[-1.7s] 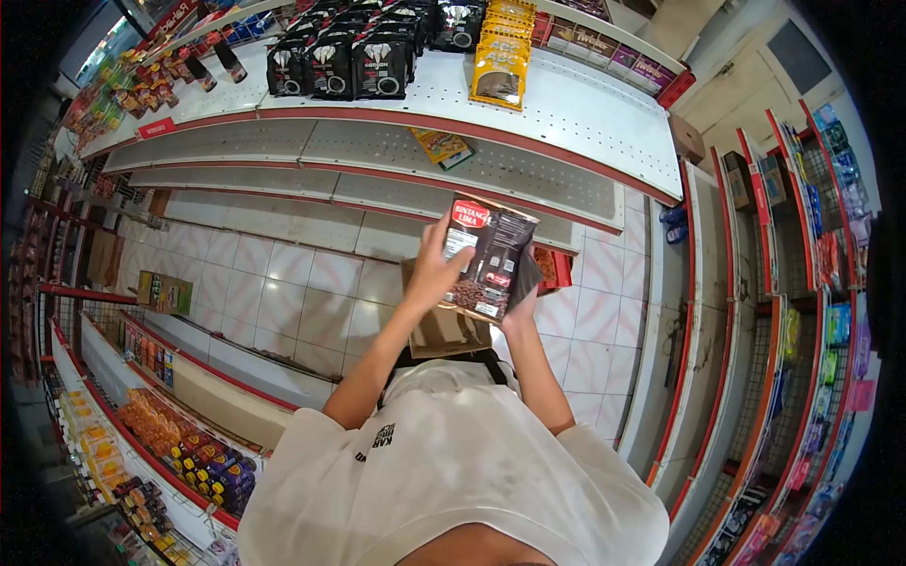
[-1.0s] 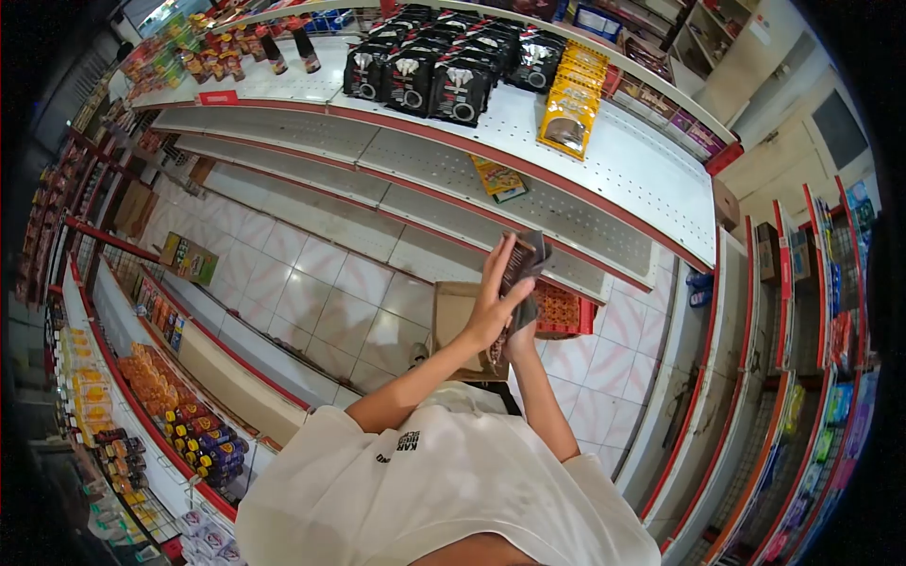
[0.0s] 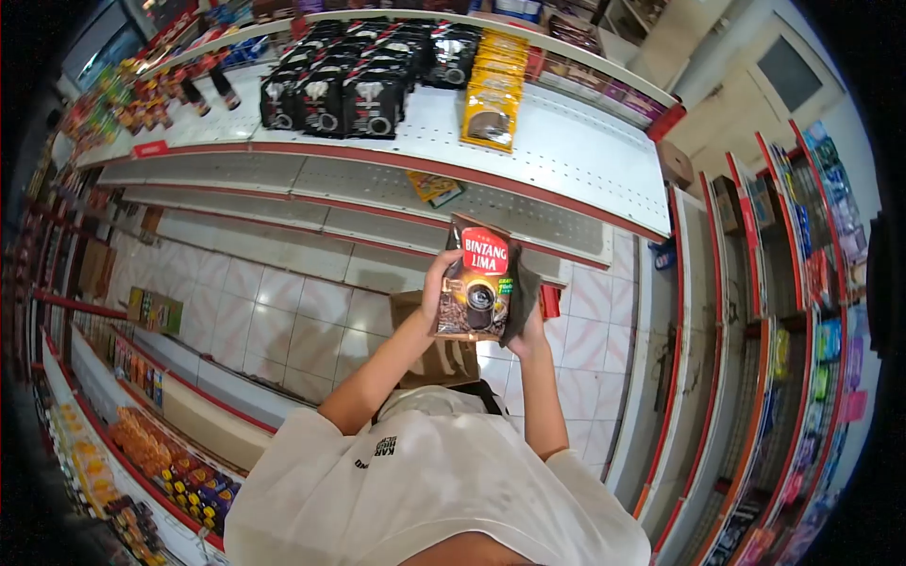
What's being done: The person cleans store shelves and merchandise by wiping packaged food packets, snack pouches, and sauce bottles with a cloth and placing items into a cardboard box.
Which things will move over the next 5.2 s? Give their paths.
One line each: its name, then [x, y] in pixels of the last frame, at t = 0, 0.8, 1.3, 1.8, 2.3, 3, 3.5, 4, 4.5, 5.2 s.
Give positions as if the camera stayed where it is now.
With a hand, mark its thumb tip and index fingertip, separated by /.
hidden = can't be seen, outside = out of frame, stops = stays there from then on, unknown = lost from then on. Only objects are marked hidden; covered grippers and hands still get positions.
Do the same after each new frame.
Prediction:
Bintang Lima coffee packet: [476, 282] [608, 173] [560, 77] stops
dark grey cloth: [521, 294] [632, 201] [583, 82] [613, 101] [602, 136] [619, 144] stops
bunch of yellow sachets: [435, 188] [435, 188] [435, 188] [435, 188] [435, 188] [435, 188] [430, 184] [429, 190] [459, 273] [428, 333]
left hand: [458, 248]/[486, 252] [568, 217]/[556, 187] [551, 165]/[553, 155] [572, 130]/[573, 106] [593, 227]/[600, 217] [406, 263]/[408, 259] [320, 368]/[323, 365] [329, 332]/[333, 332] [399, 355]/[390, 351] [401, 362]/[396, 352]
right hand: [525, 279]/[499, 274] [624, 197]/[625, 191] [579, 80]/[586, 75] [617, 117]/[624, 105] [605, 148]/[619, 134] [454, 219]/[463, 210] [416, 187]/[432, 170] [411, 183]/[417, 184] [439, 275]/[445, 270] [425, 338]/[435, 331]

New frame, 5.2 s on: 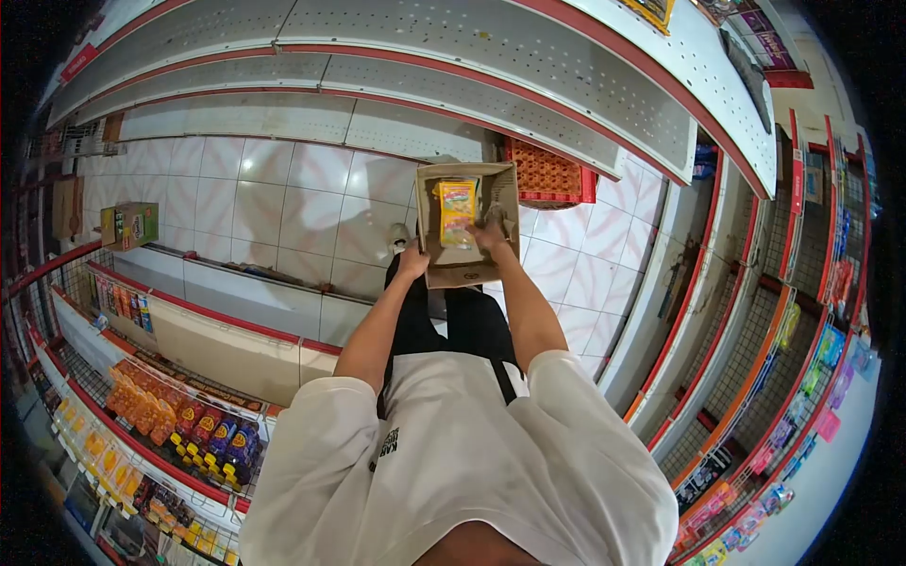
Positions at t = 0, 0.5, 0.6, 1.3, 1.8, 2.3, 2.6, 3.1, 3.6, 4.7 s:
bunch of yellow sachets: [457, 212] [293, 183] stops
open cardboard box: [467, 224] [468, 223] [468, 222] [457, 216] [354, 197] [346, 204] [344, 206] [349, 209] [283, 189] [296, 198]
left hand: [429, 253]/[420, 239] [425, 253]/[418, 243] [427, 253]/[421, 243] [412, 267]/[404, 253] [316, 256]/[308, 243] [305, 255]/[299, 249] [290, 246]/[284, 234] [271, 244]/[274, 238] [225, 224]/[225, 220] [261, 218]/[253, 212]
right hand: [462, 225]/[472, 215] [510, 253]/[529, 242] [506, 252]/[523, 243] [489, 238]/[492, 225] [389, 213]/[389, 193] [373, 209]/[382, 201] [357, 228]/[376, 223] [367, 237]/[378, 239] [303, 210]/[319, 212] [712, 33]/[721, 38]

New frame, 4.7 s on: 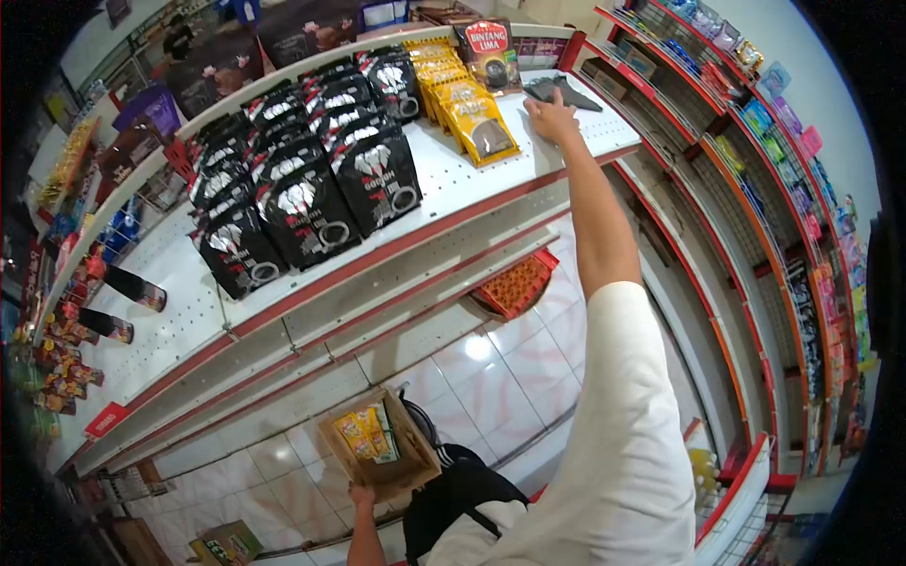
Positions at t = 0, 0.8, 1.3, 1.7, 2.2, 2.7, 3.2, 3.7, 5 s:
dark grey cloth: [562, 93] [539, 370] [388, 482] [397, 491] [356, 485] [315, 502] [258, 462] [258, 450] [296, 470]
open cardboard box: [379, 446] [364, 454] [357, 460] [354, 460] [338, 473] stops
dark sauce bottle with red cap: [130, 286] [130, 286] [130, 286] [130, 286] [130, 286] [130, 286] [130, 286] [130, 286] [125, 318]
left hand: [368, 476]/[356, 477] [339, 485]/[337, 485] [323, 485]/[319, 480] [321, 483]/[317, 482] [332, 502]/[311, 474] [292, 512]/[294, 490] [243, 517]/[236, 501] [210, 486]/[217, 461] [138, 345]/[133, 343]
right hand: [526, 106]/[529, 99] [555, 378]/[551, 384] [386, 472]/[388, 478] [387, 478]/[392, 476] [335, 482]/[338, 473] [301, 493]/[296, 479] [265, 475]/[253, 474] [238, 474]/[239, 452] [264, 495]/[254, 465]

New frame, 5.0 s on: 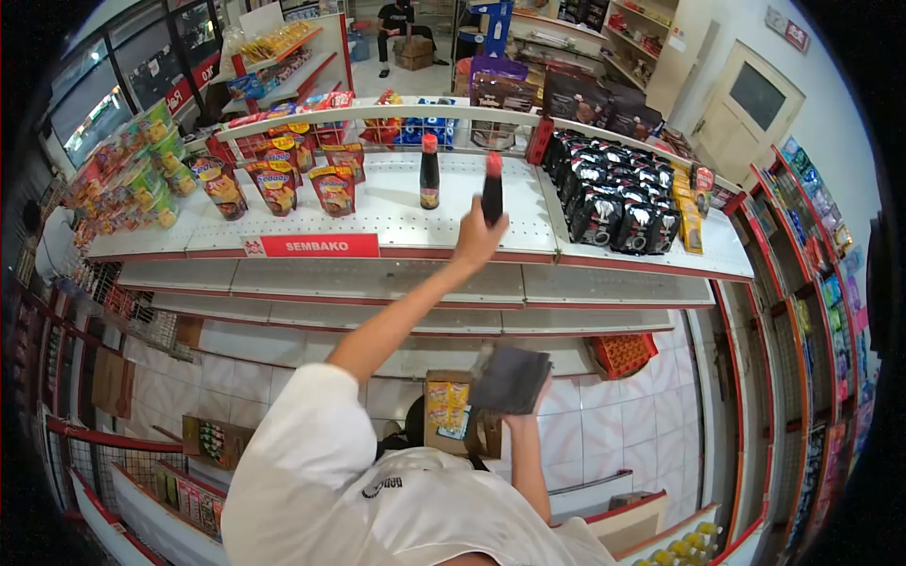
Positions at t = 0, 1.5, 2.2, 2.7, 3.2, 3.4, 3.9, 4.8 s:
dark grey cloth: [510, 379] [433, 361] [493, 339] [514, 366] [533, 373] [522, 363] [508, 352] [508, 325]
dark sauce bottle with red cap: [491, 191] [427, 351] [503, 329] [514, 352] [532, 363] [522, 369] [499, 353] [504, 269]
left hand: [505, 215]/[488, 211] [431, 322]/[448, 314] [451, 294]/[464, 283] [514, 300]/[525, 305] [530, 315]/[543, 314] [518, 312]/[529, 310] [503, 309]/[507, 307] [507, 232]/[500, 233]
right hand: [537, 368]/[517, 350] [426, 342]/[427, 336] [487, 334]/[501, 317] [516, 358]/[507, 338] [545, 366]/[522, 356] [536, 364]/[511, 364] [521, 360]/[495, 363] [517, 315]/[499, 319]

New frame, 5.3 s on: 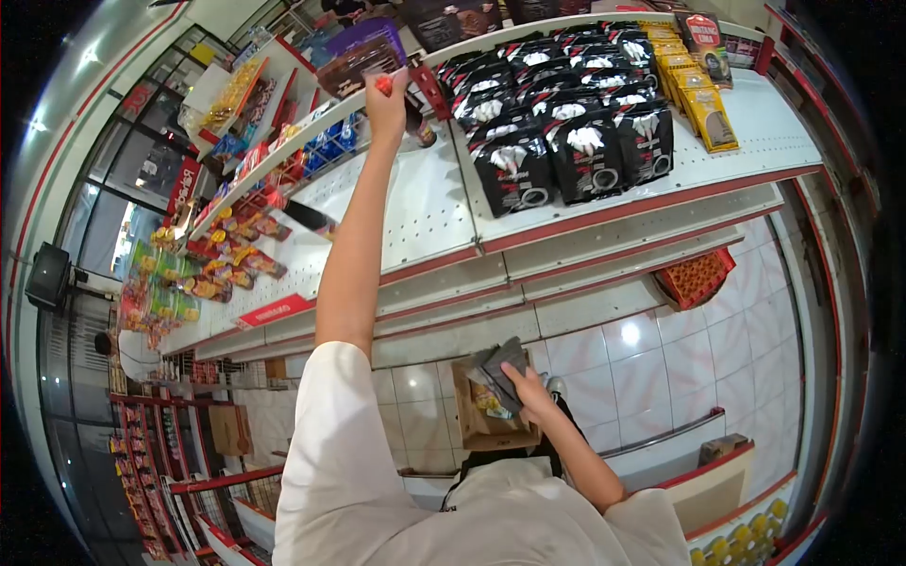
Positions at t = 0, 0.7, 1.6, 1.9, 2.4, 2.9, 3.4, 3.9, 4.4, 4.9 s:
dark grey cloth: [500, 372] [535, 362] [449, 311] [452, 359] [413, 352] [427, 371] [440, 403] [406, 337] [402, 342] [452, 396]
dark sauce bottle with red cap: [304, 215] [304, 215] [398, 319] [417, 364] [401, 355] [410, 369] [414, 361] [404, 359] [416, 384] [388, 364]
left hand: [402, 73]/[390, 80] [429, 124]/[409, 111] [405, 301]/[411, 306] [417, 345]/[419, 343] [397, 340]/[403, 326] [404, 350]/[414, 334] [392, 341]/[405, 324] [408, 358]/[402, 337] [420, 374]/[422, 356] [394, 351]/[379, 326]
right hand: [506, 364]/[498, 368] [542, 356]/[537, 361] [458, 342]/[453, 328] [462, 368]/[460, 380] [415, 346]/[416, 358] [431, 362]/[424, 363] [446, 372]/[432, 377] [414, 365]/[411, 352] [417, 352]/[411, 333] [447, 364]/[434, 367]

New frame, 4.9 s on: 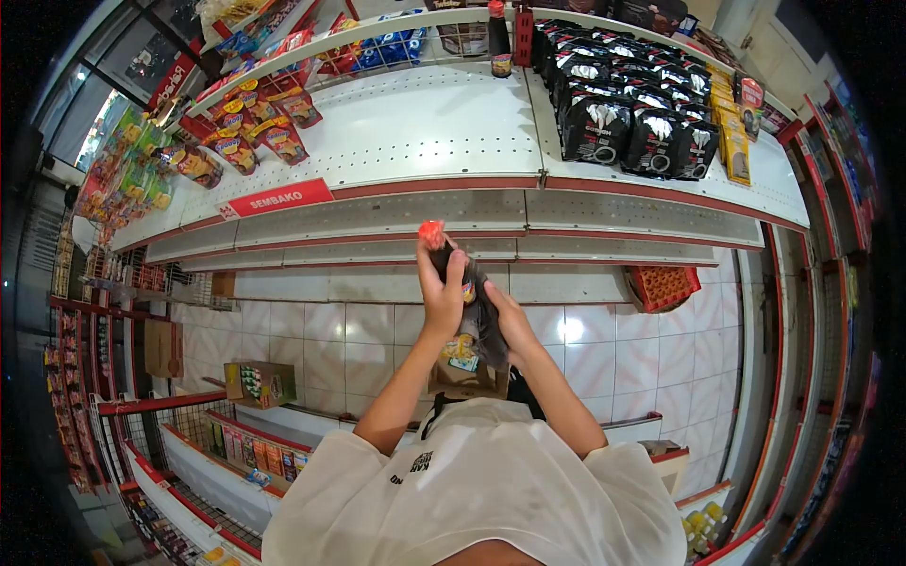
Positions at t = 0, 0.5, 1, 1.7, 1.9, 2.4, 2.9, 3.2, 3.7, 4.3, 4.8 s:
dark grey cloth: [486, 318] [516, 293] [558, 328] [562, 319] [556, 321] [503, 343] [404, 361] [405, 351] [450, 365] [380, 337] [329, 330]
dark sauce bottle with red cap: [447, 263] [462, 109] [503, 67] [505, 53] stops
left hand: [456, 252]/[440, 223] [470, 88]/[452, 74] [522, 61]/[496, 43] [520, 92]/[494, 68] [523, 93]/[493, 67] [487, 260]/[486, 247] [392, 365]/[398, 352] [384, 353]/[392, 339] [415, 363]/[426, 343] [325, 296]/[318, 275] [286, 147]/[288, 135]
right hand: [490, 283]/[470, 285] [538, 274]/[524, 269] [578, 309]/[565, 304] [573, 303]/[561, 300] [562, 311]/[556, 304] [514, 338]/[519, 325] [422, 361]/[424, 346] [436, 346]/[434, 340] [514, 331]/[479, 320] [400, 328]/[382, 312] [315, 329]/[328, 304]

